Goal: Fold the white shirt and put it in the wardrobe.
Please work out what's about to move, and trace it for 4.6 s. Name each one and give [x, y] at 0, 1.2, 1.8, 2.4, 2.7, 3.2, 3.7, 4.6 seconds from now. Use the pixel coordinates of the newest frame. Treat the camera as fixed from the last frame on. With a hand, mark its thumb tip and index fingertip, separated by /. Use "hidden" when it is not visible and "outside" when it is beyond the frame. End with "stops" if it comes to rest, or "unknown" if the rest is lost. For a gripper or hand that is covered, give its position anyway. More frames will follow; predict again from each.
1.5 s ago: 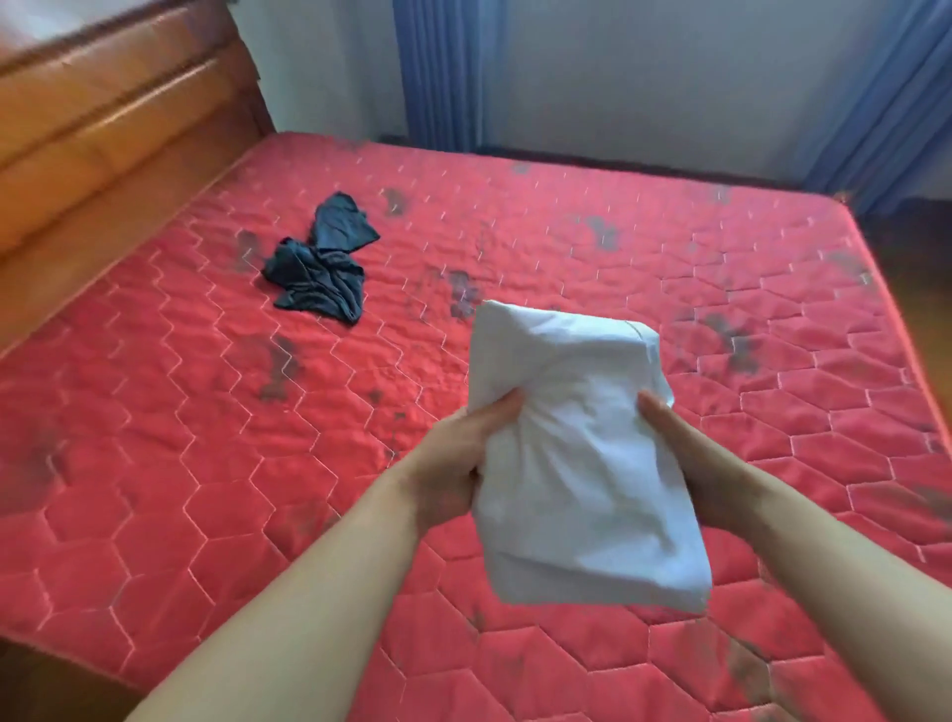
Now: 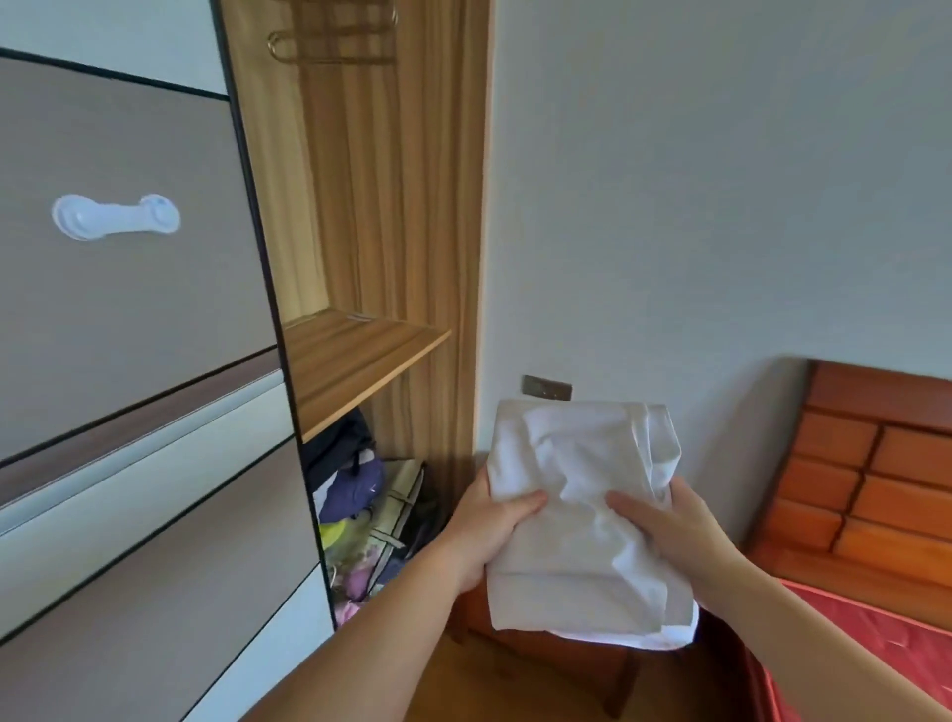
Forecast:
folded white shirt: [585, 521] [417, 325] [359, 327] [289, 354] [274, 356] [248, 378] [224, 387] [227, 383]
left hand: [550, 497]/[535, 462] [411, 351]/[382, 345] [350, 355]/[316, 343] [290, 379]/[278, 395] [286, 382]/[255, 369] [251, 391]/[219, 392] [223, 401]/[189, 405] [342, 328]/[323, 318]
right hand: [608, 496]/[614, 473] [414, 330]/[413, 325] [362, 350]/[351, 350] [271, 372]/[229, 367] [262, 349]/[242, 350] [262, 377]/[237, 389] [238, 391]/[214, 391] [374, 312]/[376, 297]

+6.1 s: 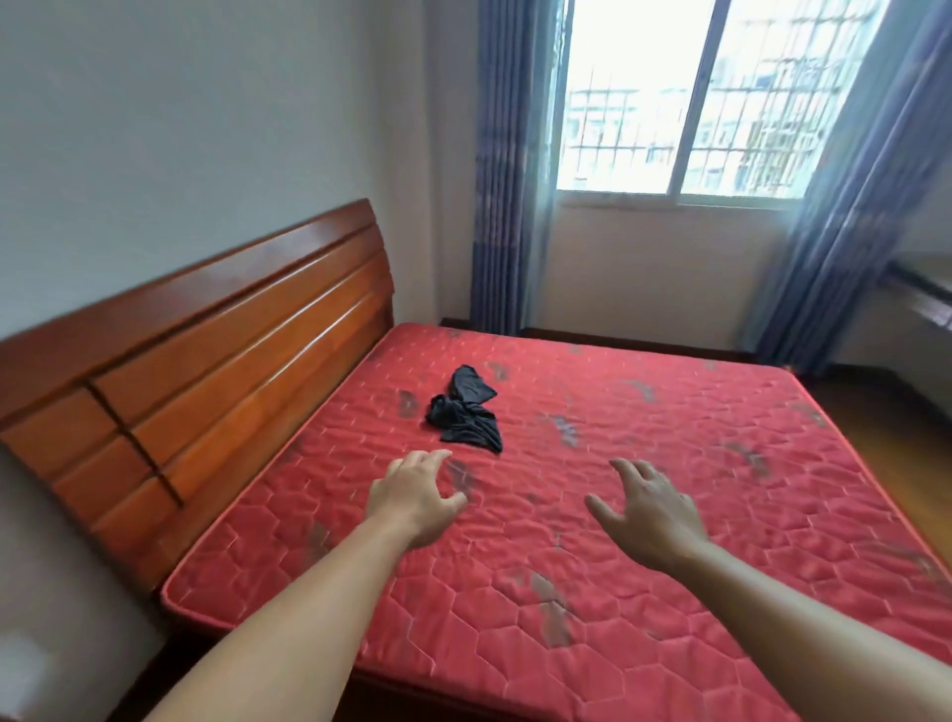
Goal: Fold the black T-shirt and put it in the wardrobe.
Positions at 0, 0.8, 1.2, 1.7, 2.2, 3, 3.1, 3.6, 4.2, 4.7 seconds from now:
black long-sleeved T-shirt: [466, 411] [466, 411] [466, 411] [466, 411] [466, 411] [463, 427] [467, 438] [499, 450] [522, 453] [522, 442]
left hand: [466, 488]/[449, 445] [452, 424]/[441, 395] [430, 390]/[423, 372] [432, 412]/[429, 397] [436, 432]/[441, 413] [453, 455]/[449, 453] [457, 467]/[453, 465] [484, 447]/[488, 454] [507, 428]/[514, 435] [491, 431]/[494, 415]
right hand: [587, 489]/[612, 454] [527, 418]/[545, 395] [493, 388]/[510, 372] [478, 413]/[489, 402] [456, 434]/[462, 420] [472, 455]/[468, 442] [481, 465]/[476, 457] [517, 446]/[517, 447] [540, 439]/[541, 431] [553, 421]/[549, 422]

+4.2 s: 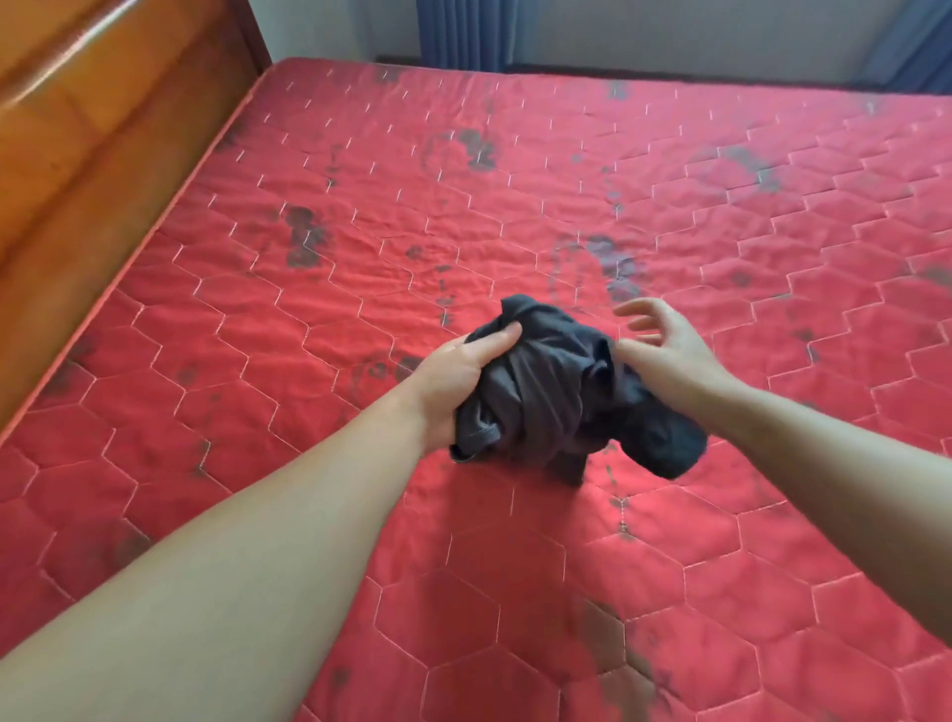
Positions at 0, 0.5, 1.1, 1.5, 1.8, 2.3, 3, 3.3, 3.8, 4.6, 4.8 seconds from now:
black long-sleeved T-shirt: [558, 384] [555, 355] [546, 366] [539, 368] [580, 384] [635, 367] [649, 144] [702, 103] [784, 314] outside outside
left hand: [520, 334]/[537, 346] [471, 338]/[478, 289] [495, 288]/[528, 317] [507, 316]/[502, 295] [496, 312]/[508, 261] [558, 306]/[542, 302] outside outside [568, 248]/[586, 239] unknown
right hand: [608, 348]/[607, 320] [648, 295]/[639, 302] [606, 262]/[612, 205] [556, 393]/[553, 372] [677, 333]/[667, 329] [693, 295]/[670, 245] outside outside outside unknown

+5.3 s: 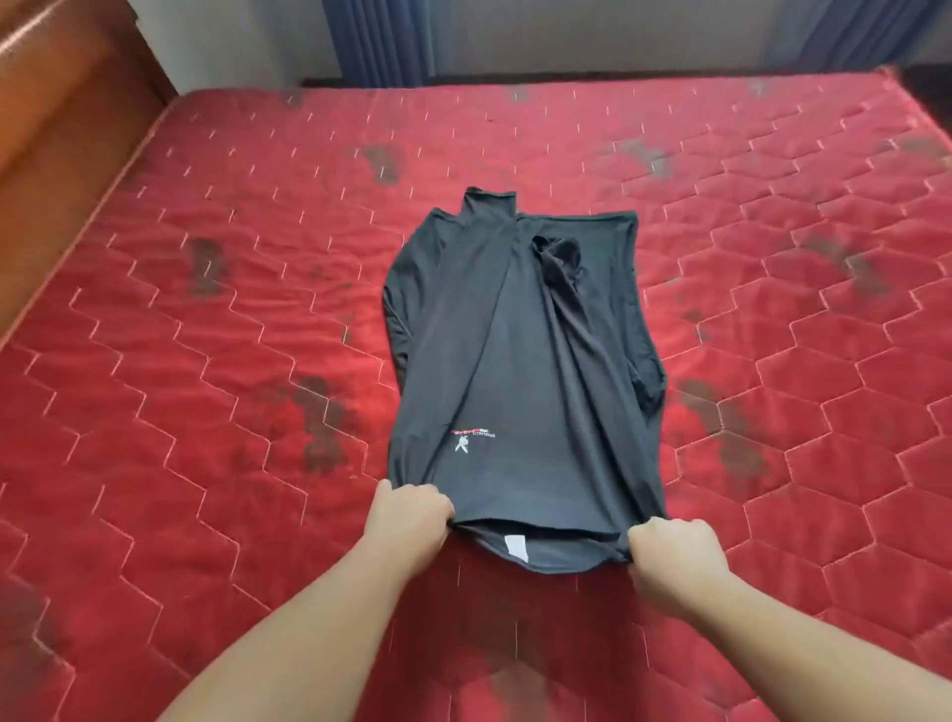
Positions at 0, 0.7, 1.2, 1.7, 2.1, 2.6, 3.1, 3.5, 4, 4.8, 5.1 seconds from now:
black long-sleeved T-shirt: [524, 380] [525, 515] [524, 496] [544, 491] [545, 477] [557, 449] [564, 443] [567, 435] [550, 454] [537, 436] [527, 448]
left hand: [442, 512]/[443, 512] outside [636, 577]/[613, 545] [649, 552]/[642, 551] [612, 430]/[587, 420] [587, 336]/[591, 336] [592, 322]/[596, 325] [607, 314]/[606, 305] [568, 387]/[555, 353] [461, 361]/[459, 370] [443, 394]/[448, 419]
right hand: [646, 549]/[640, 549] outside [668, 514]/[674, 476] [747, 524]/[766, 527] [631, 384]/[617, 383] [605, 343]/[592, 338] [643, 347]/[645, 327] [611, 328]/[615, 359] [610, 376]/[612, 341] [484, 317]/[493, 312] [460, 355]/[469, 368]

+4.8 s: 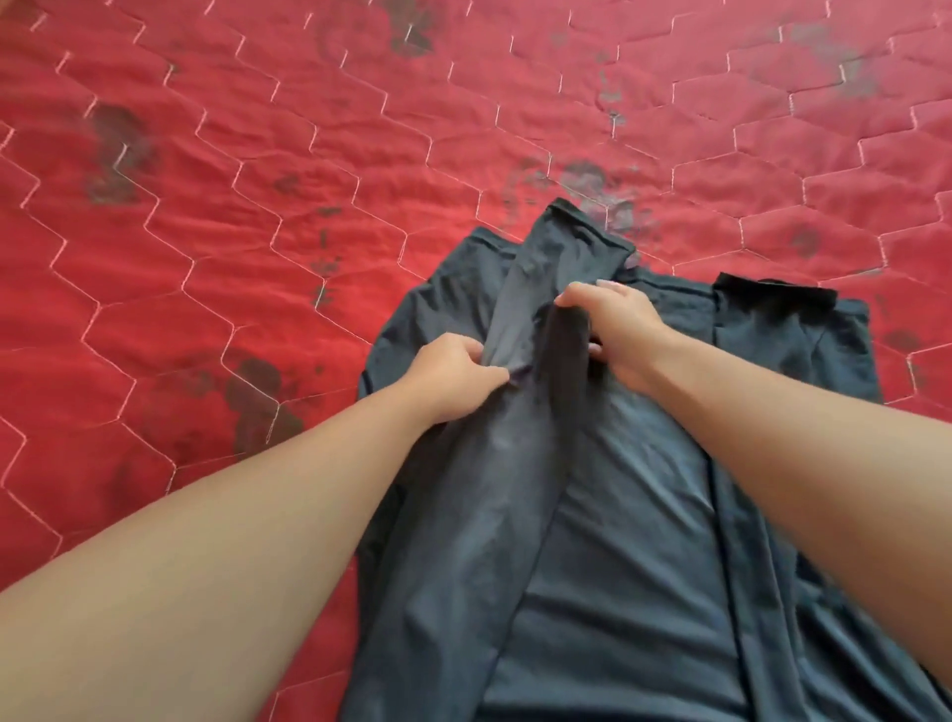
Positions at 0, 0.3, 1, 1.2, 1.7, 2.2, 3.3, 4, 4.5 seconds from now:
black long-sleeved T-shirt: [625, 529] [612, 561] outside outside outside [564, 621] [537, 593] [602, 561] [603, 599]
left hand: [504, 368]/[498, 381] [472, 435]/[472, 468] outside outside [330, 689]/[337, 673] [424, 336]/[422, 369] [447, 357]/[460, 297] [691, 385]/[667, 323] [692, 437]/[675, 372]
right hand: [554, 298]/[569, 291] [509, 368]/[517, 381] outside outside outside [444, 365]/[438, 347] [569, 340]/[559, 327] [848, 313]/[847, 330] [767, 440]/[790, 381]

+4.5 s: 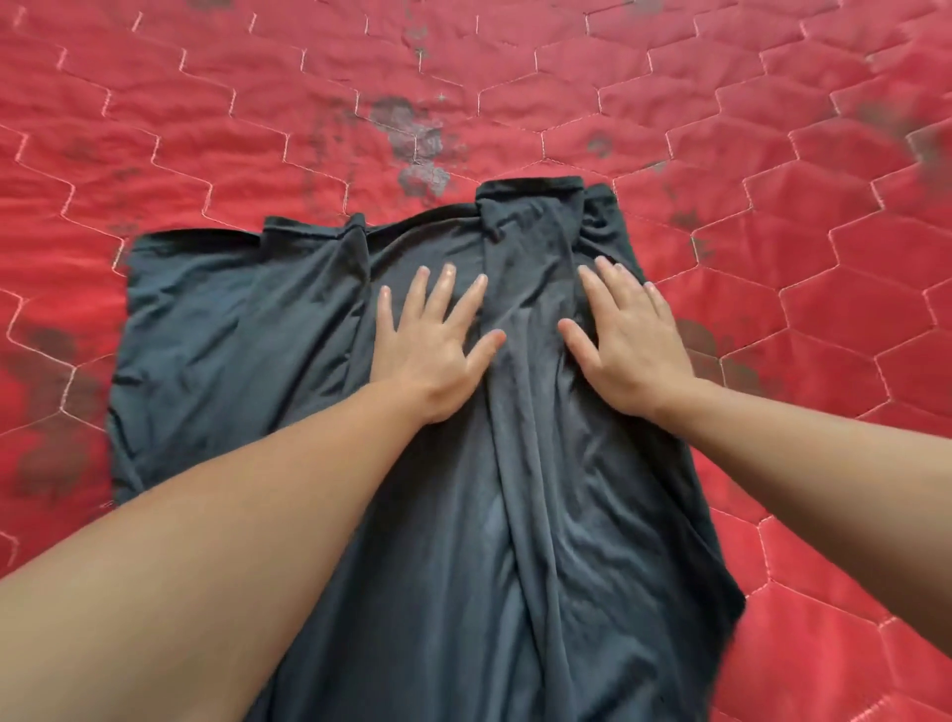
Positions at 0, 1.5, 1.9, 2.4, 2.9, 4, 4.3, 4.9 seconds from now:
black long-sleeved T-shirt: [431, 499] [443, 472] [457, 497] [457, 497] [457, 497] [495, 525] [482, 521] [469, 530]
left hand: [494, 331]/[478, 275] [161, 229]/[140, 221] [245, 273]/[225, 226] [311, 453]/[310, 437] outside/[332, 709] [169, 681]/outside [151, 608]/[142, 642] [103, 627]/[115, 637]
right hand: [565, 323]/[586, 269] [263, 234]/[282, 213] [289, 286]/[301, 231] [514, 444]/[529, 386] outside/[604, 634] outside outside outside

